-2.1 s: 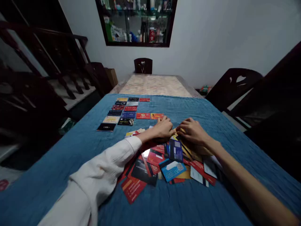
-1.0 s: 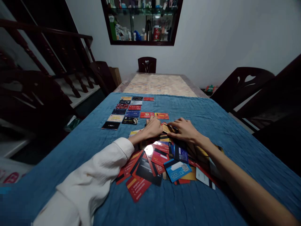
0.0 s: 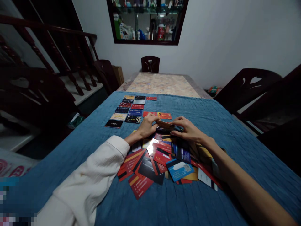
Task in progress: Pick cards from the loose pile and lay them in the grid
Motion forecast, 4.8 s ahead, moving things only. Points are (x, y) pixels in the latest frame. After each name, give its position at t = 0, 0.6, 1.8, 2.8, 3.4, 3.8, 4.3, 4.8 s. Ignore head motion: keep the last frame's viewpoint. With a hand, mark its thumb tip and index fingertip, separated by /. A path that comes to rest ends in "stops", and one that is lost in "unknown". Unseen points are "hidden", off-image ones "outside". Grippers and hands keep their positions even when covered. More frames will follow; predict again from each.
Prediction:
gold card with portrait: (165, 124) (166, 124) (170, 125) (168, 126) (167, 126) (166, 127) (165, 119) (158, 114)
left hand: (157, 124)/(160, 124) (158, 124)/(160, 123) (163, 132)/(165, 132) (162, 130)/(165, 127) (160, 129)/(163, 129) (156, 126)/(158, 125) (155, 120)/(157, 119) (148, 114)/(151, 109)
right hand: (172, 131)/(167, 126) (173, 130)/(169, 128) (175, 120)/(174, 120) (170, 125)/(169, 126) (171, 126)/(168, 124) (172, 129)/(168, 120) (171, 125)/(168, 114) (164, 120)/(163, 110)

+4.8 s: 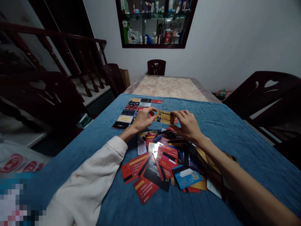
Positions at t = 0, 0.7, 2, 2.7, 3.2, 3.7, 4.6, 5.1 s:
gold card with portrait: (165, 117) (156, 123) stops
left hand: (154, 117)/(158, 112) (149, 127)/(152, 123) (148, 126)/(150, 126) (150, 132)/(149, 135) (149, 136)/(152, 137) (152, 144)/(156, 146) (161, 142)/(161, 144) (174, 144)/(175, 142)
right hand: (170, 123)/(170, 114) (162, 129)/(160, 122) (158, 128)/(159, 126) (160, 129)/(162, 129) (161, 133)/(161, 133) (162, 141)/(162, 143) (176, 137)/(173, 139) (186, 140)/(183, 141)

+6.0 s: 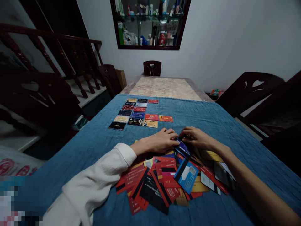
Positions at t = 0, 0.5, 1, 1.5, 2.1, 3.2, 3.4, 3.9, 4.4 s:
dark blue card: (182, 148) (178, 141) (172, 136) (171, 135) (171, 134) (169, 132) (170, 128) (169, 121) (167, 125)
left hand: (174, 149)/(179, 145) (171, 142)/(170, 142) (163, 134)/(167, 137) (159, 134)/(167, 133) (161, 134)/(168, 132) (161, 132)/(168, 126) (161, 131)/(167, 122) (162, 126)/(166, 116) (163, 130)/(163, 122)
right hand: (182, 139)/(179, 139) (179, 137)/(179, 139) (180, 140)/(177, 141) (180, 139)/(182, 140) (180, 138)/(174, 131) (178, 136)/(171, 126) (177, 133)/(173, 124) (174, 126)/(171, 116) (172, 129)/(169, 121)

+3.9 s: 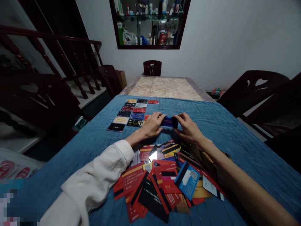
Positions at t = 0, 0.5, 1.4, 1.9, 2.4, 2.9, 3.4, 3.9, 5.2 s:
gold card with black stripe: hidden hidden hidden hidden (204, 147) (212, 156) (201, 154) (199, 153) (199, 145)
left hand: (162, 128)/(166, 117) (163, 131)/(163, 123) (163, 130)/(163, 127) (164, 130)/(168, 128) (189, 149)/(193, 145) (207, 163)/(204, 155) (194, 156)/(192, 153) (193, 158)/(189, 152) (186, 141)/(191, 143)
right hand: (174, 128)/(171, 117) (172, 130)/(169, 121) (171, 130)/(170, 126) (177, 127)/(175, 125) (199, 135)/(196, 134) (215, 158)/(211, 150) (206, 158)/(199, 150) (205, 157)/(199, 153) (209, 148)/(203, 145)

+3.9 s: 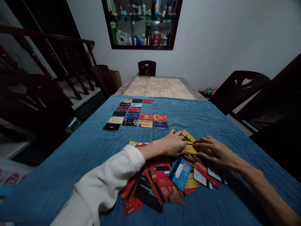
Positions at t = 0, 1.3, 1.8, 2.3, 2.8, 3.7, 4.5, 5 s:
gold card with black stripe: (190, 148) (190, 141) (187, 138) (188, 135) (188, 130) (171, 133) (169, 133) (167, 128)
left hand: (186, 153)/(182, 148) (179, 138)/(184, 140) (175, 136)/(184, 133) (177, 135)/(182, 133) (183, 132)/(185, 129) (162, 135)/(163, 135) (160, 135)/(165, 126) (160, 133)/(164, 124)
right hand: (196, 152)/(191, 148) (199, 144)/(194, 141) (197, 140)/(194, 135) (199, 135)/(196, 134) (191, 130)/(186, 130) (180, 136)/(176, 132) (175, 137)/(171, 128) (172, 132)/(170, 123)

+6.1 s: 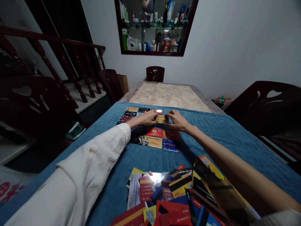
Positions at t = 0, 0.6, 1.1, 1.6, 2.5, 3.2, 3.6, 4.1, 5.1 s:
yellow card with black stripe: hidden hidden hidden hidden hidden hidden (224, 194) (218, 193) (209, 186)
left hand: (155, 124)/(157, 120) (153, 120)/(154, 117) (152, 120)/(152, 118) (152, 119)/(152, 119) (152, 119)/(154, 118) (175, 146)/(179, 144) (218, 200)/(216, 191) (216, 205)/(208, 194) (200, 184)/(195, 185)
right hand: (166, 124)/(165, 120) (162, 121)/(162, 117) (161, 120)/(161, 117) (161, 119)/(160, 118) (166, 121)/(162, 118) (187, 139)/(182, 137) (217, 175)/(209, 172) (222, 194)/(213, 181) (219, 189)/(208, 183)

